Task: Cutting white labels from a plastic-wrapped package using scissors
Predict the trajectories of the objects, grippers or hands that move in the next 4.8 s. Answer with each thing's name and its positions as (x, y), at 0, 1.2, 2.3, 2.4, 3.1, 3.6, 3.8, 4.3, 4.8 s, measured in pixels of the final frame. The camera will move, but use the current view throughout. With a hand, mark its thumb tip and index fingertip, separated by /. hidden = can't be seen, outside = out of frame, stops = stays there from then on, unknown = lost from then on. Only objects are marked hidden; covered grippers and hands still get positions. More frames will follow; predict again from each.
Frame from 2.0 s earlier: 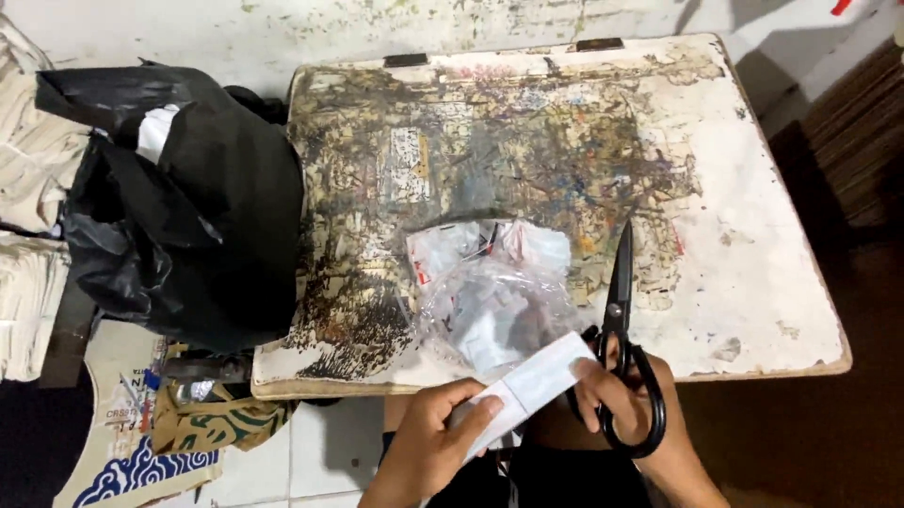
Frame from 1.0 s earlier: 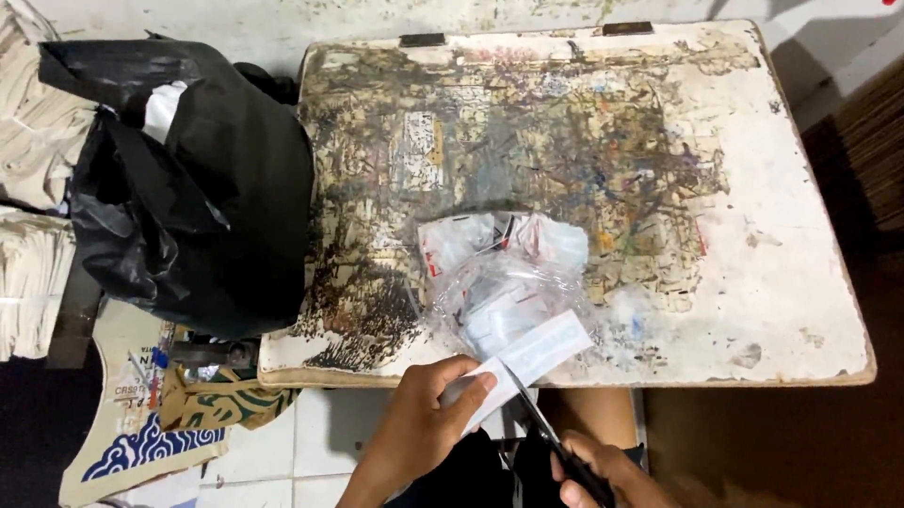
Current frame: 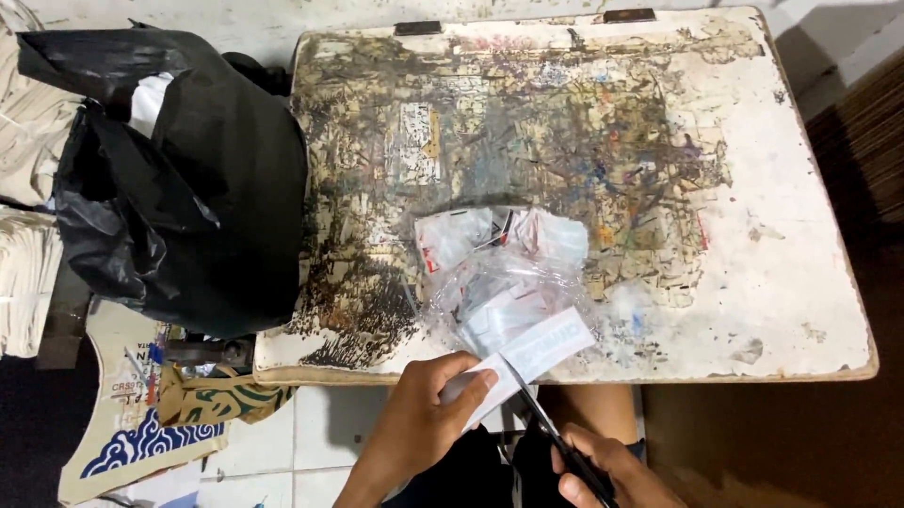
black scissors: (557, 437) (549, 396) (609, 407) (592, 424) (550, 438) (549, 430) (546, 425) (549, 395) (563, 387)
bunch of white label strips: (523, 363) (483, 356) (509, 364) (507, 359) (516, 367) (520, 369) (495, 380) (479, 365) (503, 342)
left hand: (490, 375)/(490, 393) (496, 348)/(496, 368) (483, 378)/(487, 389) (480, 373)/(483, 383) (487, 379)/(494, 389) (500, 382)/(506, 395) (498, 378)/(500, 394) (495, 345)/(482, 369) (499, 327)/(506, 347)
right hand: (559, 478)/(563, 477) (535, 406)/(573, 429) (614, 441)/(590, 447) (605, 463)/(585, 466) (549, 479)/(561, 475) (545, 460)/(563, 466) (543, 451)/(562, 461) (537, 412)/(575, 429) (537, 423)/(534, 426)

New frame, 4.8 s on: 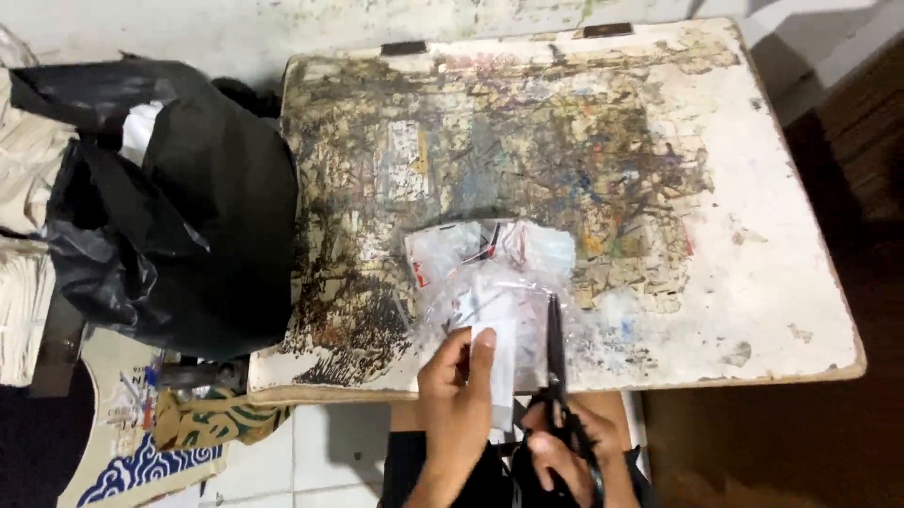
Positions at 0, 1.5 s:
black scissors: (555, 395) (612, 410)
bunch of white label strips: (493, 353) (578, 335)
left hand: (488, 338)/(497, 358) (582, 327)/(597, 351)
right hand: (529, 432)/(528, 436) (595, 435)/(598, 439)

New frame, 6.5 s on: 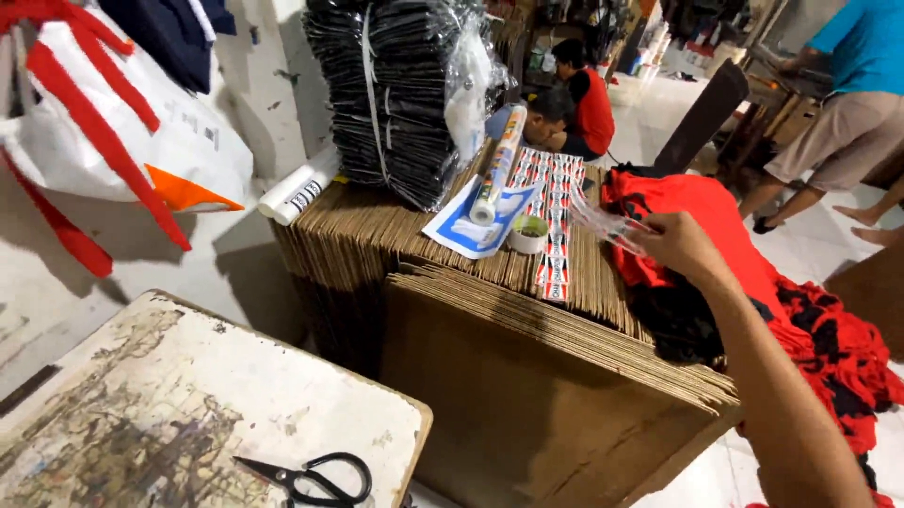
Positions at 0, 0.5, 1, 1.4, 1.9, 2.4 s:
red and white printed label strip: (607, 226) outside hidden hidden hidden hidden
right hand: (627, 235)/(641, 251) outside outside outside outside outside

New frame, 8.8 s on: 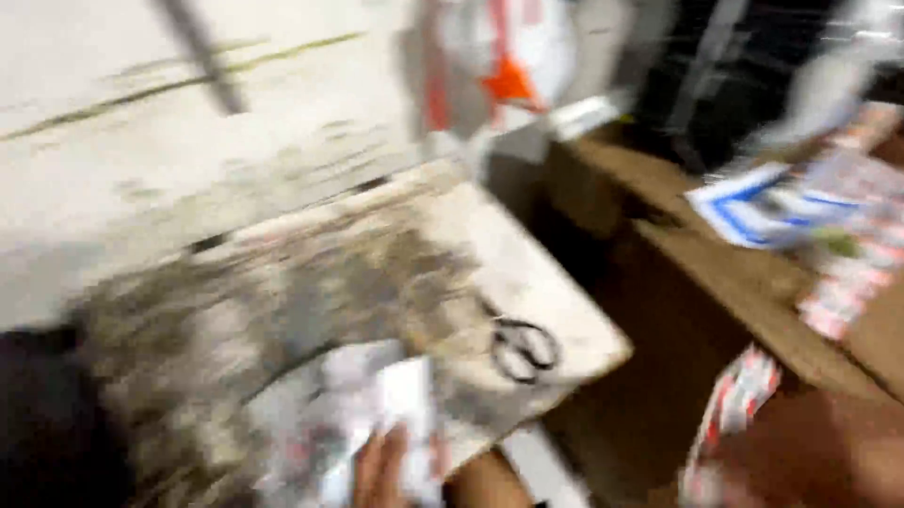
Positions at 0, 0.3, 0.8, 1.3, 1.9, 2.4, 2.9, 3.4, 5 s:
black scissors: (517, 341) (517, 341) (517, 341) (517, 341) (517, 341) (517, 341) (517, 341) (517, 341) outside
bunch of white label strips: (405, 416) (337, 415) (293, 493) (309, 485) (326, 468) (339, 471) (346, 466) (348, 459) (341, 484)
red and white printed label strip: (734, 402) outside hidden hidden hidden hidden hidden hidden hidden
left hand: (405, 427)/(393, 413) (346, 464)/(358, 415) (290, 456)/(342, 443) (315, 455)/(368, 430) (327, 452)/(378, 450) (351, 456)/(383, 428) (326, 502)/(369, 487) (314, 504)/outside outside
right hand: (721, 351)/(718, 353) outside/(381, 483) (244, 467)/(251, 438) (270, 453)/(281, 446) (307, 428)/(266, 409) (316, 413)/(313, 408) (359, 389)/(366, 395) (461, 344)/(452, 327) outside

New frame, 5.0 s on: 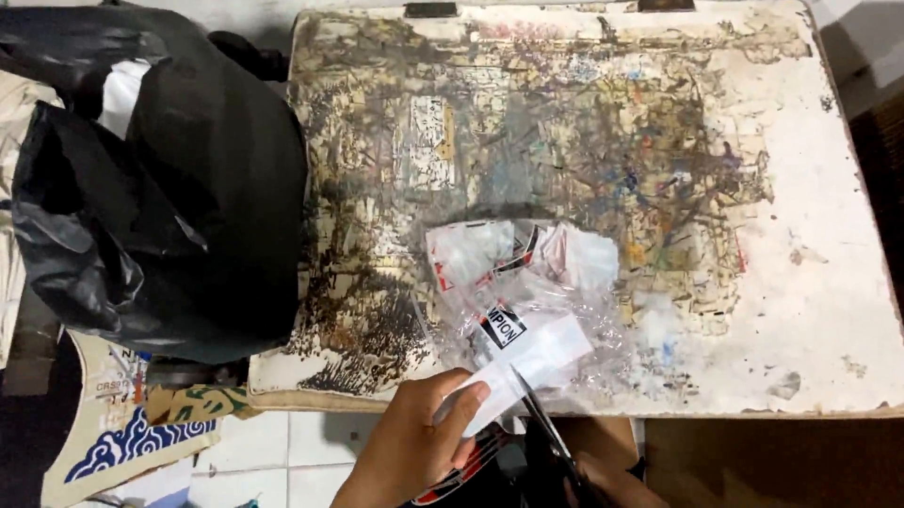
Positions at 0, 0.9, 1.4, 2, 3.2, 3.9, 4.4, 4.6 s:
black scissors: (557, 444) (565, 447) (567, 445) (568, 435) (614, 423) (702, 414) (592, 471) (567, 473)
bunch of white label strips: (520, 370) (528, 374) (502, 402) (511, 404) (527, 463) (554, 431) (511, 381) (529, 389)
left hand: (485, 388)/(484, 418) (497, 383)/(511, 409) (498, 389)/(507, 398) (510, 395)/(515, 406) (541, 468)/(555, 477) (515, 454)/(533, 454) (486, 404)/(496, 425) (497, 411)/(507, 429)
right hand: (571, 480)/(570, 496) (564, 499)/(587, 507) (568, 491)/(582, 491) (568, 488)/(585, 486) (566, 442)/(581, 477) (618, 394)/(632, 411) (588, 504)/(593, 499) (578, 495)/outside

